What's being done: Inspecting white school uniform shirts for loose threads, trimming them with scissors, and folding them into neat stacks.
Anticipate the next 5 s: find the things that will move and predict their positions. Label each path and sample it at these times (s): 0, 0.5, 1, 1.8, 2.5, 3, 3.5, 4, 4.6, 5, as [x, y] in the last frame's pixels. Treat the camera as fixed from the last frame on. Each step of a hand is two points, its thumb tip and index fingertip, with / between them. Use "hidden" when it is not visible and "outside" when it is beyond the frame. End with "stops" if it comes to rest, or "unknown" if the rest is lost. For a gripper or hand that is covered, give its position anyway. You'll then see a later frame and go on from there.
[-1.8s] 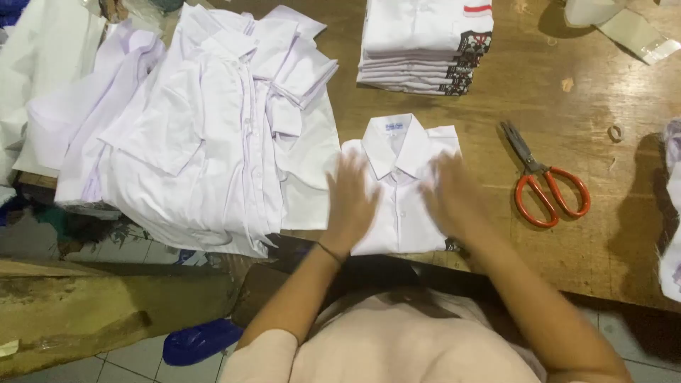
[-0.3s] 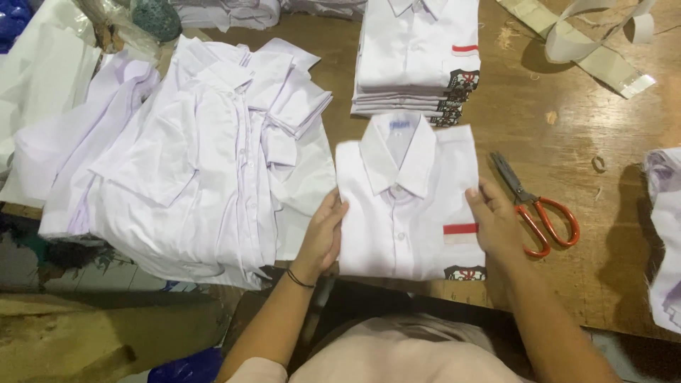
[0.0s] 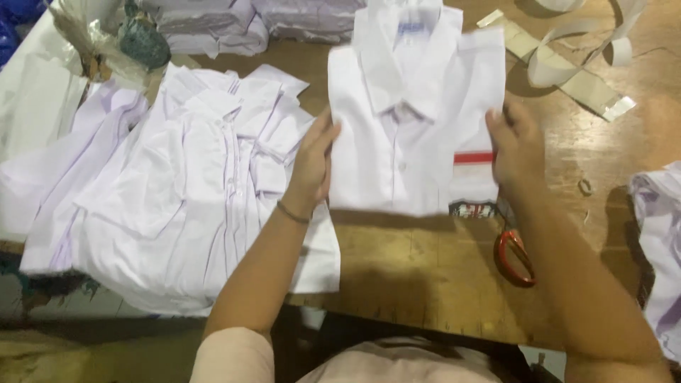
folded white shirt with red flag patch: [415, 119] [415, 36] [411, 55] stops
unfolded white collared shirt: [181, 202] [181, 202] [181, 202] [181, 202] [181, 202] [181, 202] [181, 202] [203, 195] [213, 201] [198, 189]
left hand: [339, 118]/[338, 96] [355, 26]/[363, 12] [352, 48]/[355, 37] [395, 20]/[386, 7] [393, 44]/[385, 18] [308, 142]/[312, 128] [221, 228]/[209, 211] [205, 171]/[196, 158] [183, 145]/[183, 159] [167, 176]/[162, 198]
right hand: [497, 110]/[496, 93] [478, 6]/[470, 0] [468, 31]/[468, 20] [405, 16]/[417, 9] [391, 40]/[411, 21] [373, 145]/[381, 122] [330, 252]/[327, 248] [212, 162]/[214, 160] [193, 123]/[212, 122] [192, 122]/[197, 128]

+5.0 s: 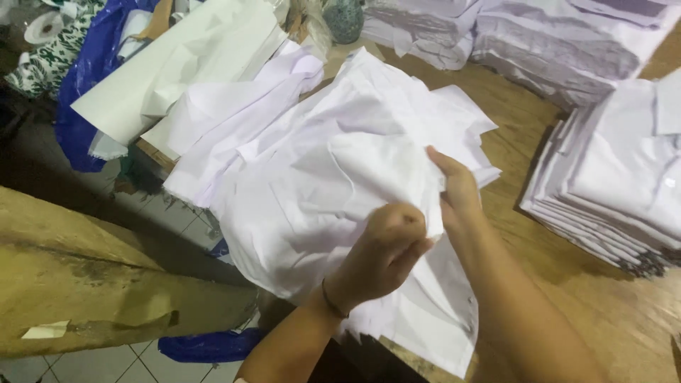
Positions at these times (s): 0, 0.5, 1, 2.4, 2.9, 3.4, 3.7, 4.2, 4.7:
unfolded white collared shirt: [356, 197] [628, 342] outside [504, 355] outside outside outside outside outside
left hand: [432, 231]/[413, 252] outside unknown
right hand: [427, 150]/[415, 151] outside unknown

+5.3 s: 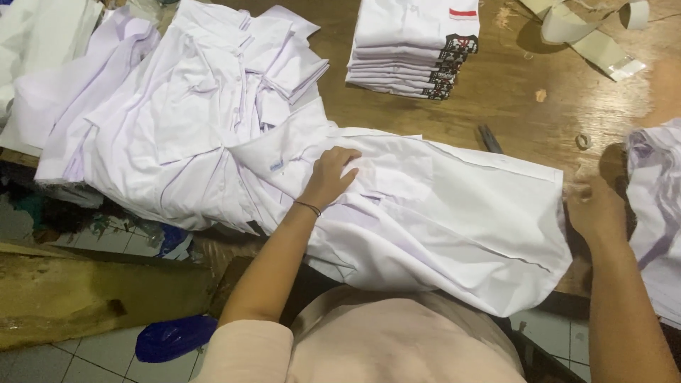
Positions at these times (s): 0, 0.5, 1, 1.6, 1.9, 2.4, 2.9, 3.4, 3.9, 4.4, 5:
unfolded white collared shirt: [404, 213] [402, 213] [401, 214] [393, 213] stops
red-handled scissors: [492, 143] [492, 143] [512, 171] [546, 182] [641, 146] [413, 190] [396, 184] [397, 182] [458, 186] [476, 193] [427, 191]
left hand: [355, 171]/[360, 156] [366, 165]/[370, 161] [363, 156]/[364, 162] [347, 145]/[352, 147] [349, 143]/[351, 146] [348, 139]/[349, 143] [349, 140]/[349, 144] [349, 140]/[349, 144] [348, 141]/[348, 141] [360, 157]/[361, 152] [360, 153]/[359, 155]
right hand: [569, 191]/[577, 182] [546, 218]/[541, 201] [508, 204]/[526, 197] [544, 208]/[554, 201] [619, 148]/[606, 156] [411, 217]/[434, 200] [392, 208]/[413, 195] [399, 201]/[416, 191] [452, 195]/[449, 199] [497, 196]/[457, 208] [428, 212]/[442, 194]

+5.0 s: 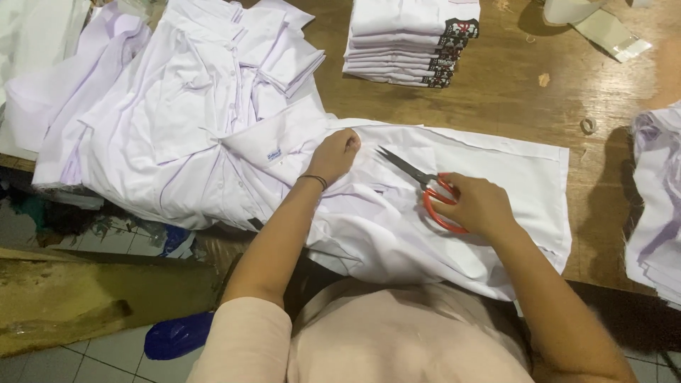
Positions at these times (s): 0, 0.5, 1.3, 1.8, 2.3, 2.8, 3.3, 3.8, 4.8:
unfolded white collared shirt: [394, 202] [392, 201] [391, 202] [391, 198] [397, 197] [398, 192] [434, 195] [425, 188] [436, 194]
red-handled scissors: [428, 181] [403, 172] [401, 169] [442, 164] [568, 189] [578, 194] [608, 205] [610, 205] [620, 204]
left hand: [358, 144]/[358, 146] [356, 143]/[356, 146] [353, 141]/[354, 145] [347, 126]/[351, 127] [371, 87]/[369, 97] [498, 212]/[508, 203] [487, 104]/[492, 105] [514, 137]/[525, 113] [476, 117]/[511, 97]
right hand: [429, 203]/[443, 183] [406, 195]/[421, 174] [409, 189]/[422, 174] [440, 184]/[455, 167] [553, 205]/[555, 201] [566, 207]/[567, 206] [621, 222]/[578, 213] [621, 225]/[580, 215] [628, 225]/[588, 215]

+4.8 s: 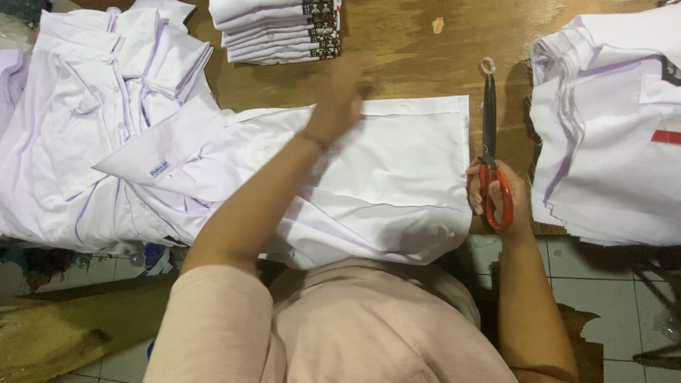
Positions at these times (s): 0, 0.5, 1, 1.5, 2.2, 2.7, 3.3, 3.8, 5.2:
unfolded white collared shirt: [314, 183] [303, 181] [302, 184] [301, 182] [298, 188] [300, 179] [297, 182] stops
left hand: [351, 90]/[373, 63] [374, 242]/[375, 239] [380, 219]/[373, 215] [379, 238]/[376, 231] [324, 90]/[288, 29] [389, 261]/[393, 254] [387, 245]/[383, 239] [378, 219]/[376, 229] [385, 203]/[389, 200]

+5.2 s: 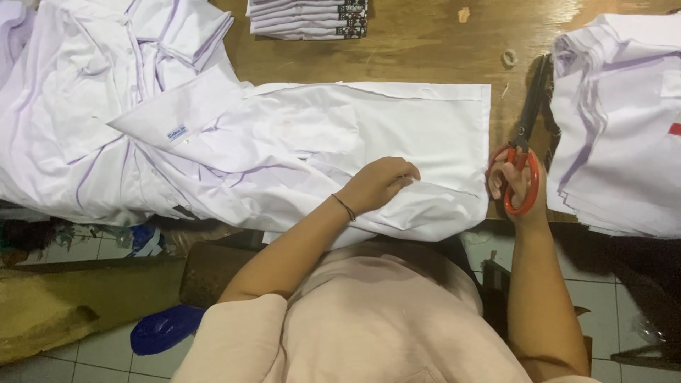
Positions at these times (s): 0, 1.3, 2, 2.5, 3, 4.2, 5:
red-handled scissors: [520, 144] [499, 174] [478, 216] [478, 213] [479, 216] [516, 187] [572, 129]
left hand: [410, 182]/[414, 179] [415, 167]/[414, 171] [416, 169]/[415, 174] [419, 170]/[417, 177] [403, 145]/[401, 152] [336, 118]/[339, 94] [226, 124]/[210, 106]
right hand: [506, 161]/[496, 158] [488, 191]/[491, 179] [483, 240]/[500, 223] [485, 234]/[499, 220] [486, 239]/[492, 225] [488, 209]/[519, 196] [540, 142]/[573, 146]

